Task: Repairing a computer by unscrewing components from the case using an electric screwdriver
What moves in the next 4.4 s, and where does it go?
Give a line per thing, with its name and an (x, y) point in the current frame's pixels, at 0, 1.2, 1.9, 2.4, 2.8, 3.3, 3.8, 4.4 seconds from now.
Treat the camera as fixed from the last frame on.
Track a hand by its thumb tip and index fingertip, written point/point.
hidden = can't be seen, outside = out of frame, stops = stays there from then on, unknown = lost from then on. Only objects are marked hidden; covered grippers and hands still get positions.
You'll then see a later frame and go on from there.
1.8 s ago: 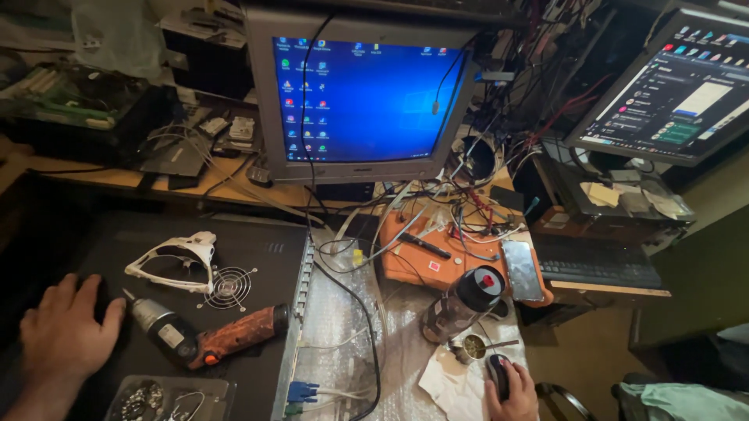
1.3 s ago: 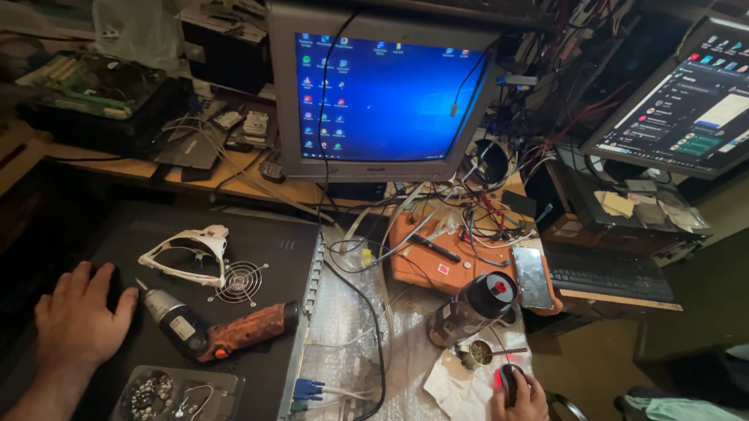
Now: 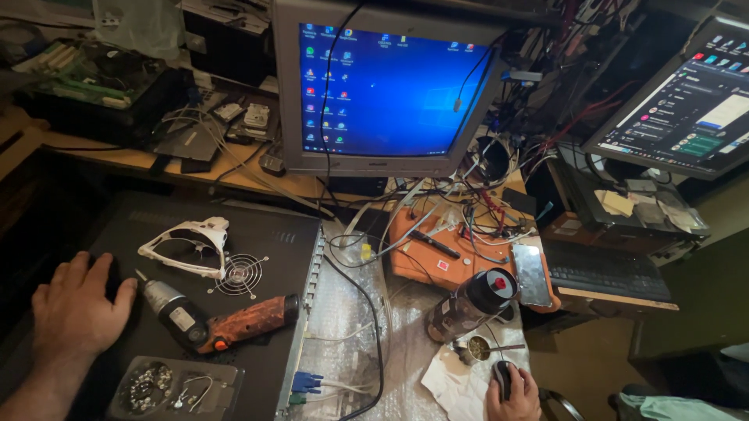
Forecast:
right hand: (495, 380)/(509, 366) (489, 382)/(492, 382) (493, 379)/(494, 382) (488, 383)/(491, 378) (496, 379)/(505, 364) (501, 386)/(505, 369) (497, 381)/(503, 386) (492, 383)/(500, 374)

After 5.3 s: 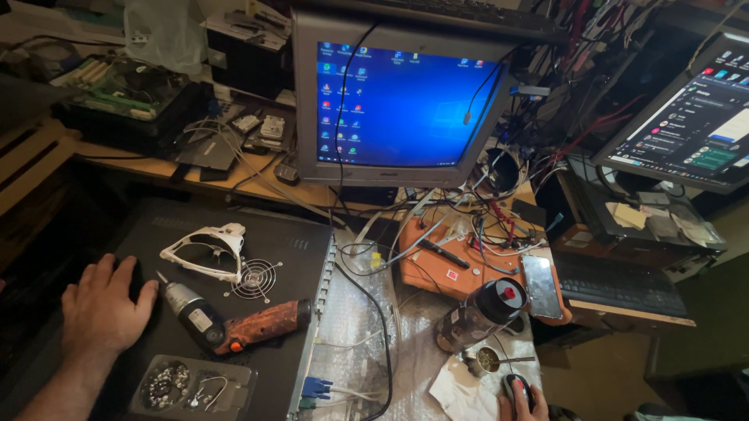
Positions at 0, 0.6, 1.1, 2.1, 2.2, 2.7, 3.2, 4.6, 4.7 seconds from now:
right hand: (503, 393)/(515, 379) (501, 395)/(507, 388) (509, 395)/(514, 399) (513, 405)/(521, 385) (513, 404)/(522, 384) (503, 389)/(519, 379) (497, 395)/(501, 392) (501, 394)/(507, 395) (508, 392)/(516, 380)

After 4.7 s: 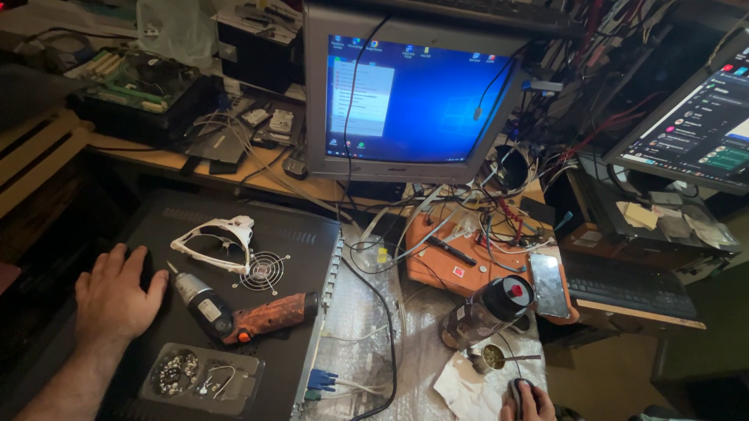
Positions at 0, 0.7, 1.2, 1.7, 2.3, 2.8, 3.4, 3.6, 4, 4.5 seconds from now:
right hand: (511, 391)/(520, 380) (501, 401)/(505, 399) (506, 394)/(511, 405) (503, 400)/(507, 404) (514, 394)/(514, 384) (507, 393)/(513, 390) (511, 393)/(526, 379) stops

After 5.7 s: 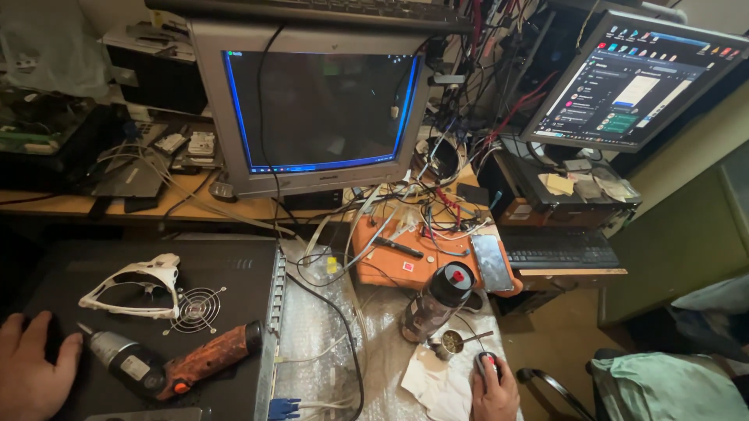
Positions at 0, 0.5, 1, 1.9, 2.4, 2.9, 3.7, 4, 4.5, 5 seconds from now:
right hand: (476, 371)/(485, 356) (479, 373)/(485, 355) (477, 373)/(487, 357) (476, 381)/(480, 364) (477, 383)/(481, 363) (475, 382)/(479, 364) (477, 387)/(479, 366) (477, 385)/(481, 365) (475, 382)/(480, 372) (464, 378)/(472, 384)

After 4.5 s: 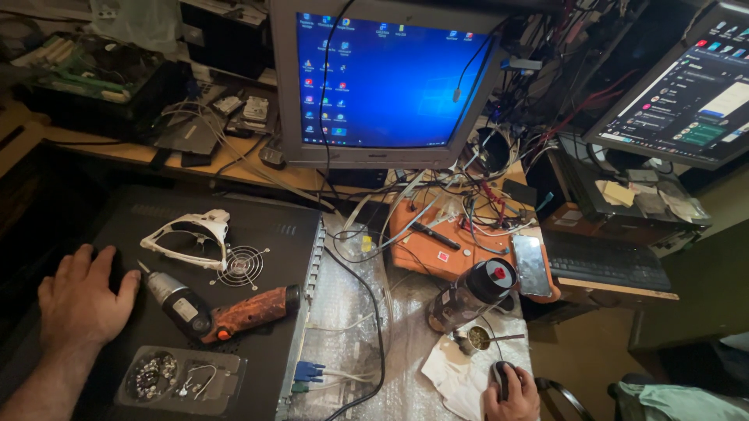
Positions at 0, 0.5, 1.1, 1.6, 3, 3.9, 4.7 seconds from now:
right hand: (495, 381)/(502, 373) (485, 376)/(492, 383) (483, 377)/(492, 386) (487, 377)/(494, 382) (493, 384)/(500, 372) (489, 379)/(491, 380) (498, 387)/(504, 368)

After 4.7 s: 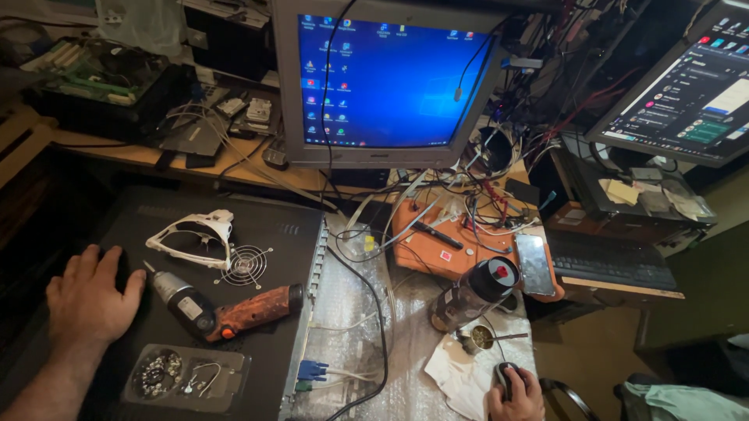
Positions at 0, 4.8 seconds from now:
left hand: (141, 272)/(115, 248) (169, 263)/(155, 243)
right hand: (501, 388)/(507, 369) (457, 384)/(453, 377)

